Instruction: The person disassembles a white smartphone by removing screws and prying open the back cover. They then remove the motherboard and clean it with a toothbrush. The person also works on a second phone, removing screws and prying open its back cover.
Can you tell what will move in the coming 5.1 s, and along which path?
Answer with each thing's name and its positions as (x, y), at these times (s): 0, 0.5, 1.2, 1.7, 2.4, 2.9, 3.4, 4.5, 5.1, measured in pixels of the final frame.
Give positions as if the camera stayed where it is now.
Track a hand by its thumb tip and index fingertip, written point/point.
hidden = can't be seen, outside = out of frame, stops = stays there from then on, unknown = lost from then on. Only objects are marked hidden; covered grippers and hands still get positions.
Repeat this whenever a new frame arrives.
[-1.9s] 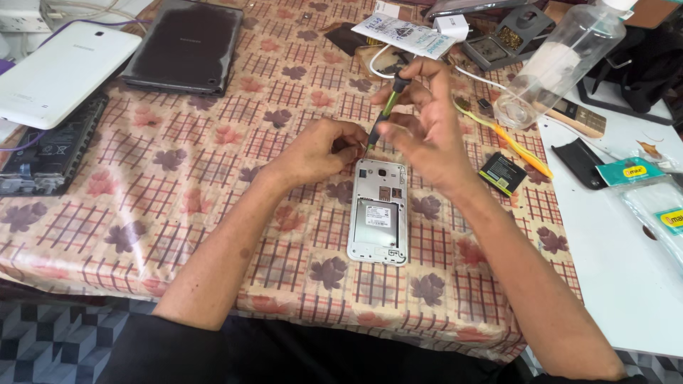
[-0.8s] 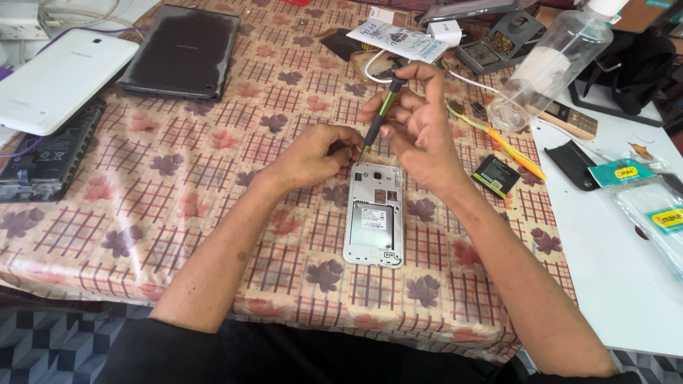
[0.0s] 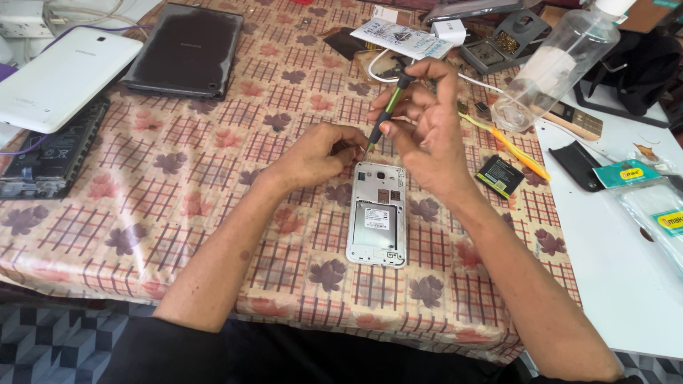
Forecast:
black and green screwdriver: (387, 111) (381, 113) (420, 108) (424, 112) (425, 112) (425, 112) (415, 116) (416, 116) (363, 181)
left hand: (352, 156)/(364, 150) (349, 154)/(362, 149) (358, 161)/(371, 152) (359, 166)/(371, 154) stops
right hand: (385, 124)/(408, 72) (375, 129)/(397, 78) (418, 120)/(438, 57) (424, 125)/(441, 67) (425, 126)/(442, 68) (425, 125)/(442, 68) (410, 128)/(430, 75) (409, 114)/(435, 72) (351, 173)/(371, 123)

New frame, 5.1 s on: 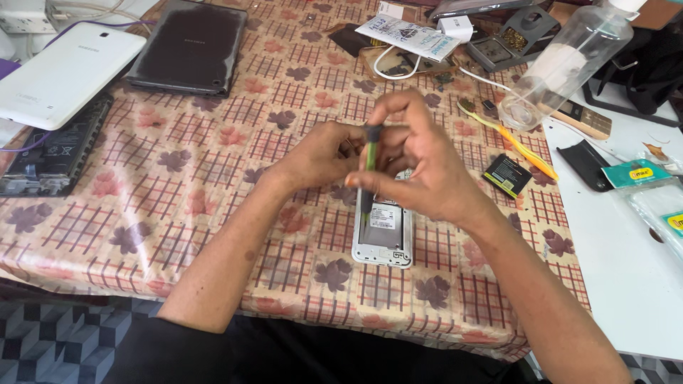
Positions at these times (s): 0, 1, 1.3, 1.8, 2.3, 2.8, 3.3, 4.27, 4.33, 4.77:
black and green screwdriver: (368, 179) (364, 204) (358, 199) (360, 199) (358, 198) (361, 202) (367, 189) (380, 201) (388, 202) (410, 198)
right hand: (357, 172)/(377, 121) (357, 209)/(366, 168) (352, 211)/(358, 153) (364, 218)/(358, 160) (350, 213)/(352, 156) (361, 217)/(358, 166) (370, 202)/(374, 145) (386, 213)/(380, 157) (393, 216)/(384, 161) (416, 211)/(413, 152)

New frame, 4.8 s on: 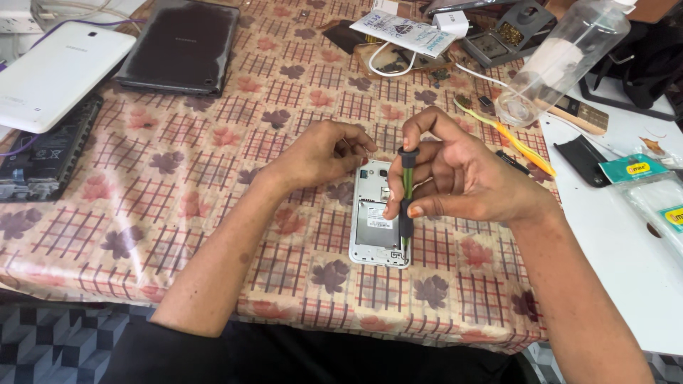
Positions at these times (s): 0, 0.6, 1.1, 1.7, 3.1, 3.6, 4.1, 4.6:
black and green screwdriver: (407, 198) (407, 196) (405, 198) (394, 201) (403, 200) (407, 213) (409, 210) (387, 193)
right hand: (414, 211)/(410, 152) (413, 208)/(408, 149) (411, 209)/(406, 152) (387, 217)/(387, 166) (402, 212)/(408, 160) (412, 224)/(419, 182) (405, 223)/(416, 180) (380, 213)/(392, 171)

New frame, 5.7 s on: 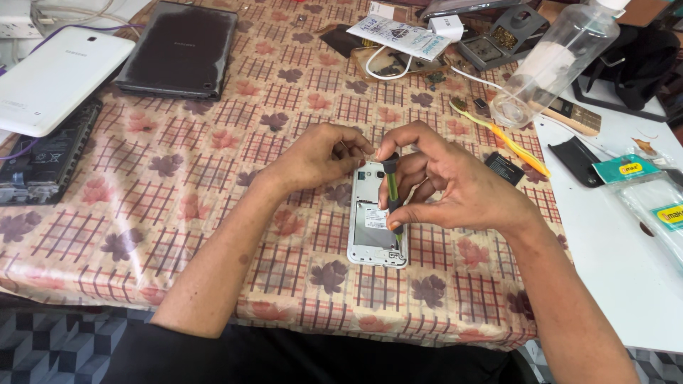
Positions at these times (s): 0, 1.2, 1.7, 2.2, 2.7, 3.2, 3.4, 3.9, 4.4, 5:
black and green screwdriver: (394, 195) (416, 213) (412, 208) (402, 201) (398, 194) (443, 113) (437, 113) (426, 117) stops
left hand: (360, 163)/(370, 153) (360, 164)/(368, 153) (362, 165)/(370, 153) (361, 163)/(369, 151) (361, 163)/(370, 151) (360, 163)/(370, 152) (359, 164)/(369, 153) (357, 162)/(369, 153) (362, 165)/(374, 157) (380, 179)/(384, 170)
right hand: (392, 220)/(383, 156) (423, 230)/(429, 192) (406, 225)/(411, 172) (402, 216)/(402, 166) (389, 216)/(399, 151) (432, 123)/(468, 69) (430, 121)/(467, 71) (409, 126)/(450, 83) (417, 127)/(440, 81) (411, 125)/(444, 79)

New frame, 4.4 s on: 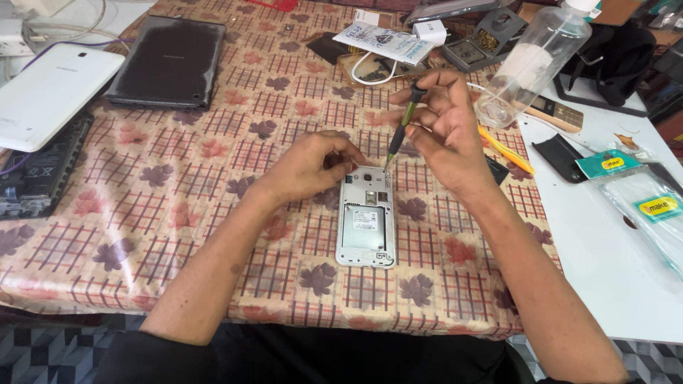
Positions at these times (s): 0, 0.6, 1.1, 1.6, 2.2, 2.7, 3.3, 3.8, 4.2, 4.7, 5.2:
black and green screwdriver: (404, 122) (404, 123) (404, 121) (407, 118) (389, 126) (383, 130) (385, 128) (370, 129) (380, 125) (374, 129) (373, 132)
left hand: (350, 168)/(361, 160) (367, 182)/(371, 173) (365, 181)/(371, 170) (363, 181)/(368, 169) (333, 160)/(355, 151) (337, 160)/(355, 151) (342, 163)/(355, 154) stops
right hand: (400, 130)/(419, 85) (394, 129)/(422, 83) (397, 128)/(423, 84) (404, 126)/(433, 82) (387, 130)/(422, 96) (381, 134)/(416, 103) (383, 133)/(416, 102) (371, 141)/(394, 101) (377, 134)/(406, 92) (373, 140)/(399, 100) (366, 141)/(396, 100)

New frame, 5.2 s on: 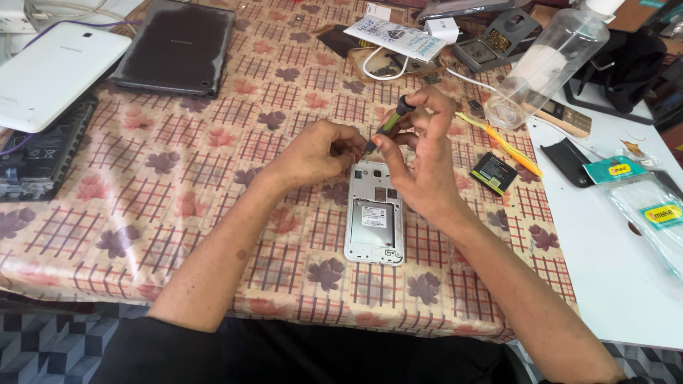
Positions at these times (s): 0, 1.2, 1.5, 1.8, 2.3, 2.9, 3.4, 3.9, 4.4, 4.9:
black and green screwdriver: (386, 128) (373, 132) (375, 126) (381, 124) (382, 130) (401, 126) (397, 138) (388, 140) (384, 138) (372, 144)
white smartphone with back cover off: (375, 211) (375, 211) (374, 212) (374, 212) (373, 212) (383, 224) (381, 256) (235, 87) (148, 45) (147, 56)
left hand: (351, 159)/(362, 151) (351, 159)/(361, 153) (348, 158)/(363, 152) (352, 159)/(359, 155) (351, 159)/(359, 156) (385, 235)/(388, 175) (411, 316)/(411, 244) (238, 115)/(245, 106) (174, 77)/(158, 53) (114, 97)/(55, 57)
right hand: (378, 137)/(413, 97) (369, 137)/(395, 107) (377, 139)/(398, 100) (381, 136)/(405, 98) (367, 138)/(403, 101) (400, 138)/(411, 95) (400, 151)/(395, 110) (393, 157)/(380, 118) (394, 161)/(371, 123) (388, 165)/(365, 141)

